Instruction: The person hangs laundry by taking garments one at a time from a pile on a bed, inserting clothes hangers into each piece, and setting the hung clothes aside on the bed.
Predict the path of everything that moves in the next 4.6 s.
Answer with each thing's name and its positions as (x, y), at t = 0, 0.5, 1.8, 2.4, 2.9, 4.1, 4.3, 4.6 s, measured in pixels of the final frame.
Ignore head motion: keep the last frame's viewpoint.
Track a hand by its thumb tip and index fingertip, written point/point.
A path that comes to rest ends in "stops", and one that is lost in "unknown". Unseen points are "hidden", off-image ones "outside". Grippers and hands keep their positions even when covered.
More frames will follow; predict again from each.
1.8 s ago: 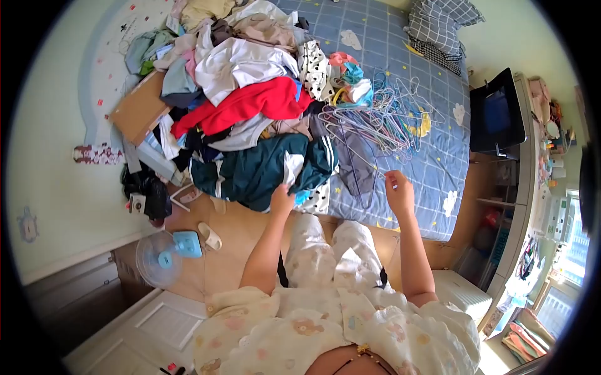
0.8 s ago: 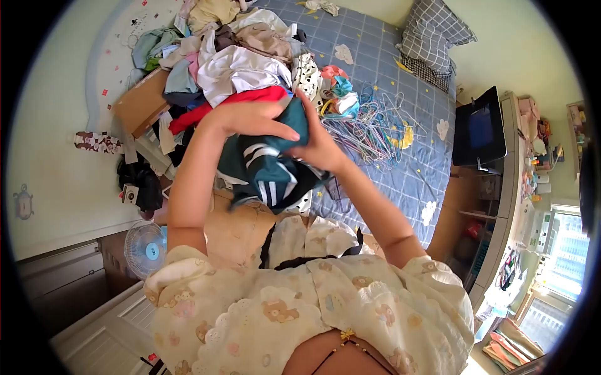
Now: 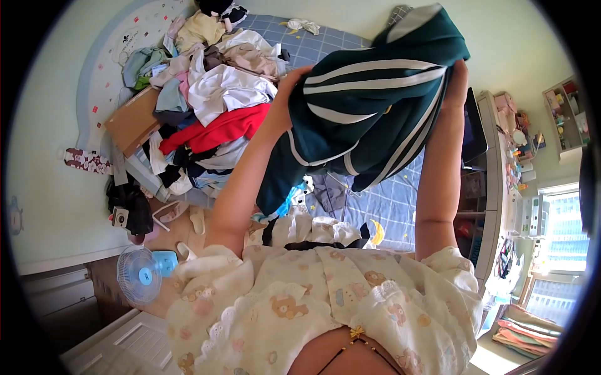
dark green track jacket with white stripes: (362, 112) (323, 156) (331, 170) (319, 168) (328, 159) (330, 175) stops
light blue clothes hanger: hidden hidden hidden hidden hidden (378, 188) (368, 196) (377, 194)
left hand: (314, 96)/(307, 67) (363, 103)/(367, 97) (300, 163)/(295, 160) (275, 168)/(277, 167) (298, 149)/(295, 149) (318, 141)/(312, 143) (317, 143)/(311, 144) (312, 144)/(308, 144)
right hand: (451, 43)/(424, 33) (380, 118)/(383, 112) (386, 153)/(386, 148) (349, 148)/(349, 151) (369, 128)/(368, 130) (370, 200)/(372, 201) (352, 211)/(355, 214) (367, 204)/(372, 211)

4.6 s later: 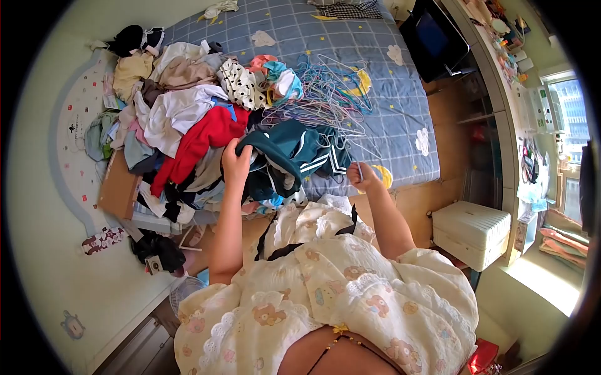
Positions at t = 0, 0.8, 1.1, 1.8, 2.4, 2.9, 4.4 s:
dark green track jacket with white stripes: (291, 156) (277, 160) (278, 159) (264, 150) (251, 153) (239, 129) (133, 169)
light blue clothes hanger: (357, 148) (333, 122) (335, 117) (303, 113) (286, 106) (302, 48) (58, 114)
left hand: (248, 144)/(246, 145) (245, 157)/(241, 157) (244, 164)/(240, 164) (214, 99)/(208, 108) (253, 82)/(242, 84) (210, 27)/(184, 11) (61, 143)/(56, 142)
right hand: (351, 162)/(358, 168) (323, 137)/(330, 142) (327, 132)/(334, 136) (374, 126)/(384, 136) (342, 123)/(353, 135) (395, 49)/(412, 60) (154, 24)/outside

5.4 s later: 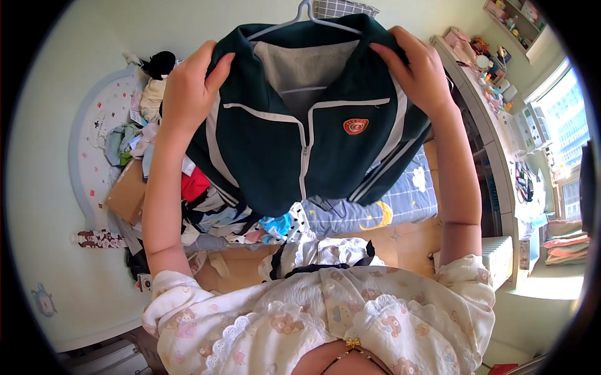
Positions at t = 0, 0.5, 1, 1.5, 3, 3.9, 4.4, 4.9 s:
dark green track jacket with white stripes: (302, 127) (437, 172) (466, 242) (449, 270) (388, 188) (391, 182) stops
light blue clothes hanger: (304, 33) (424, 86) (468, 173) (463, 248) (387, 147) (381, 143) stops
white collared shirt: (194, 138) (194, 138) (194, 138) (194, 138) (194, 138) (200, 138) (206, 144) (194, 119)
left hand: (234, 56)/(219, 46) (438, 150)/(431, 126) (444, 229)/(442, 230) (431, 272)/(431, 272) (321, 237)/(304, 225) (187, 148)/(175, 150) (174, 151)/(172, 151) (170, 120)/(178, 114)
right hand: (376, 48)/(384, 42) (497, 137)/(500, 131) (516, 243)/(529, 219) (496, 254)/(498, 252) (419, 181)/(417, 176) (300, 186)/(297, 183) (308, 189)/(307, 189) (217, 116)/(224, 93)

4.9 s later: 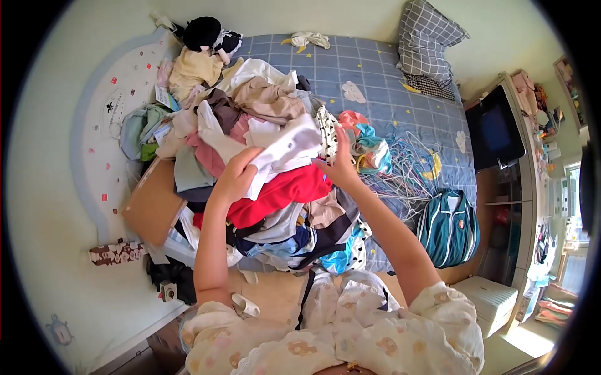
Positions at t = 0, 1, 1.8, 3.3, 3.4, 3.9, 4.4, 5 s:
white collared shirt: (277, 150) (427, 341) (360, 244) (363, 234) (364, 235) (363, 236) (359, 234) (365, 216)
white clothes hanger: hidden hidden (442, 163) (437, 161) (437, 159) (428, 153) stops

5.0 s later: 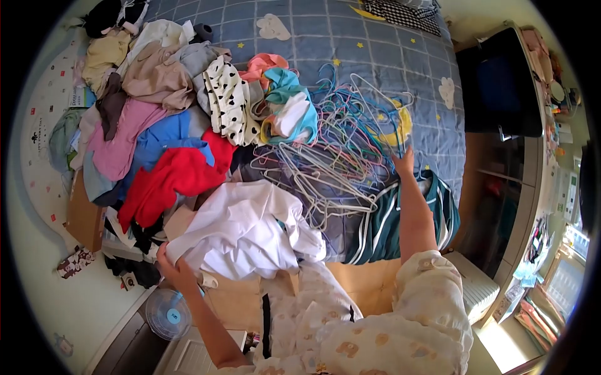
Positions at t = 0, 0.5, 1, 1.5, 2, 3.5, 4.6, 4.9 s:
white collared shirt: (246, 230) (232, 236) (178, 308) outside hidden outside outside outside
white clothes hanger: (385, 111) (379, 99) (205, 299) (121, 329) hidden (72, 344) (75, 315) (98, 324)
left hand: (176, 258)/(166, 244) (161, 245)/(154, 237) (96, 266)/(101, 261) (110, 369)/(89, 350) unknown
right hand: (391, 155)/(410, 144) (384, 157)/(399, 147) (313, 305)/(324, 292) (213, 346)/(217, 350) outside unknown

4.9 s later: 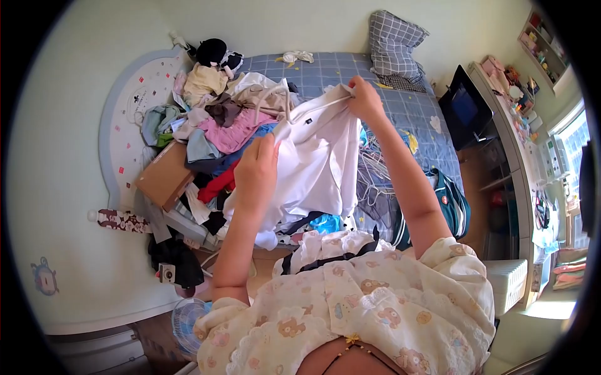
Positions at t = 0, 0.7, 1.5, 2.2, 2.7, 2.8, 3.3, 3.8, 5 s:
white collared shirt: (310, 164) (309, 143) (319, 157) (488, 211) (517, 234) (518, 238) (510, 270) (498, 283) (439, 201)
white clothes hanger: (296, 117) (272, 98) (307, 94) (500, 157) (535, 188) (537, 193) (529, 239) (511, 270) (431, 167)
left hand: (277, 146)/(271, 141) (267, 126)/(261, 125) (239, 124)/(233, 120) (446, 194)/(442, 186) (498, 209)/(496, 209) (503, 215)/(500, 214) (491, 259)/(487, 264) (466, 286)/(465, 281) (426, 208)/(419, 193)
right hand: (351, 101)/(351, 86) (344, 122)/(329, 108) (368, 97)/(361, 85) (521, 169)/(523, 159) (546, 199)/(547, 192) (546, 206)/(547, 200) (539, 241)/(542, 237) (524, 273)/(526, 273) (448, 188)/(445, 182)

